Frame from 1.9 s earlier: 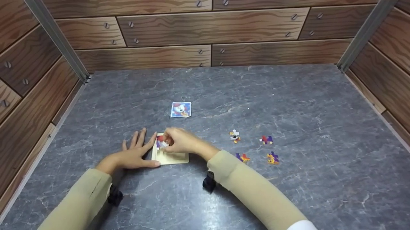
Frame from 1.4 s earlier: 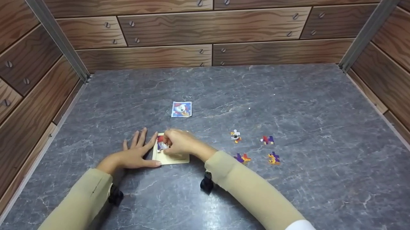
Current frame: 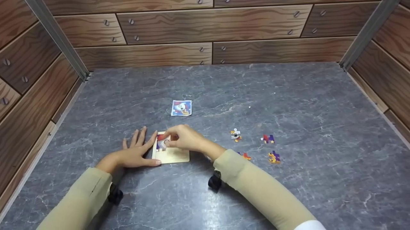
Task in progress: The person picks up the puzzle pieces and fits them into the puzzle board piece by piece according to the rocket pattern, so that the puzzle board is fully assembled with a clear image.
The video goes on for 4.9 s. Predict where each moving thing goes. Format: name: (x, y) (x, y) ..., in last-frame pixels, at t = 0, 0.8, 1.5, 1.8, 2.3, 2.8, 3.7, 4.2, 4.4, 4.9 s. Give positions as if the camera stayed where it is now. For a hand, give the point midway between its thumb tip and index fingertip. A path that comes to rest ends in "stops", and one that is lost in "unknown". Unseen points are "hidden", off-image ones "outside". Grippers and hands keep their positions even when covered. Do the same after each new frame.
white puzzle piece with black nose and orange tabs: (236, 135) (236, 135) (236, 135) (236, 135) (236, 135) (234, 136) (233, 133) (229, 131) (226, 130) (213, 132)
right hand: (171, 144) (195, 138) (224, 132) (235, 132) (242, 137) (242, 141) (242, 137) (237, 136) (234, 135) (222, 137)

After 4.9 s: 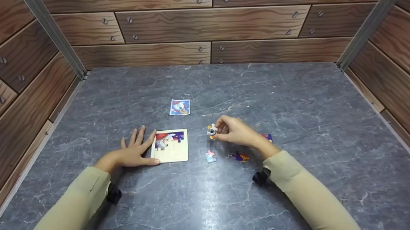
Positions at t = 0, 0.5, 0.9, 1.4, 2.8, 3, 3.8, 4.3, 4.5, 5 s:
white puzzle piece with black nose and orange tabs: (212, 131) (199, 134) (186, 137) (173, 140) (169, 145) stops
right hand: (221, 136) (207, 138) (196, 141) (184, 144) (177, 148) (177, 149) (185, 146) (200, 140) (207, 139) (227, 138)

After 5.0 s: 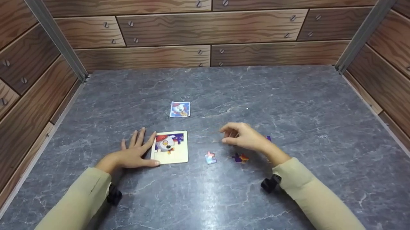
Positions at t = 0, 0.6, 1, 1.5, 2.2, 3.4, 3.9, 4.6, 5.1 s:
red and purple puzzle piece with white tab: (268, 138) (268, 138) (268, 138) (266, 139) (266, 140) (258, 131) (244, 129) (219, 131) (200, 134)
right hand: (226, 139) (253, 136) (267, 136) (273, 142) (273, 144) (265, 137) (252, 135) (229, 136) (211, 139)

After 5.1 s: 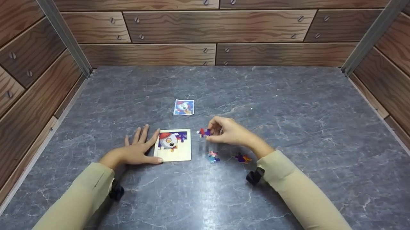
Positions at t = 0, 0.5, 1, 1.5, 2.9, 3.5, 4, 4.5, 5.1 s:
red and purple puzzle piece with white tab: (204, 133) (188, 138) (183, 141) stops
right hand: (214, 138) (200, 143) (194, 145) (193, 148) (187, 147) (196, 144) (212, 144) (220, 154) (221, 161)

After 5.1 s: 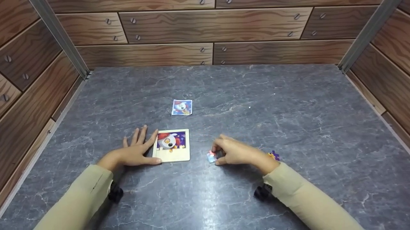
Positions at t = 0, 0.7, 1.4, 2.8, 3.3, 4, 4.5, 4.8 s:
blue and red puzzle piece: (212, 157) (213, 158) (204, 152) (171, 149) (164, 152) (161, 154) stops
right hand: (220, 161) (221, 161) (213, 155) (181, 153) (175, 154) (172, 156) (173, 155) (170, 154)

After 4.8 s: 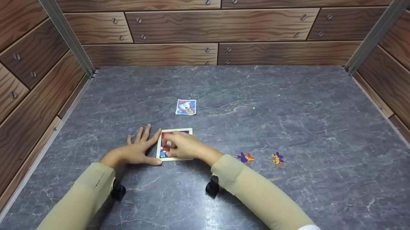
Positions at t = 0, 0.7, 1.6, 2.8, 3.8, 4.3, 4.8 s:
right hand: (173, 153) (172, 155) (181, 148) (179, 154) (179, 154) (176, 153) (177, 151)

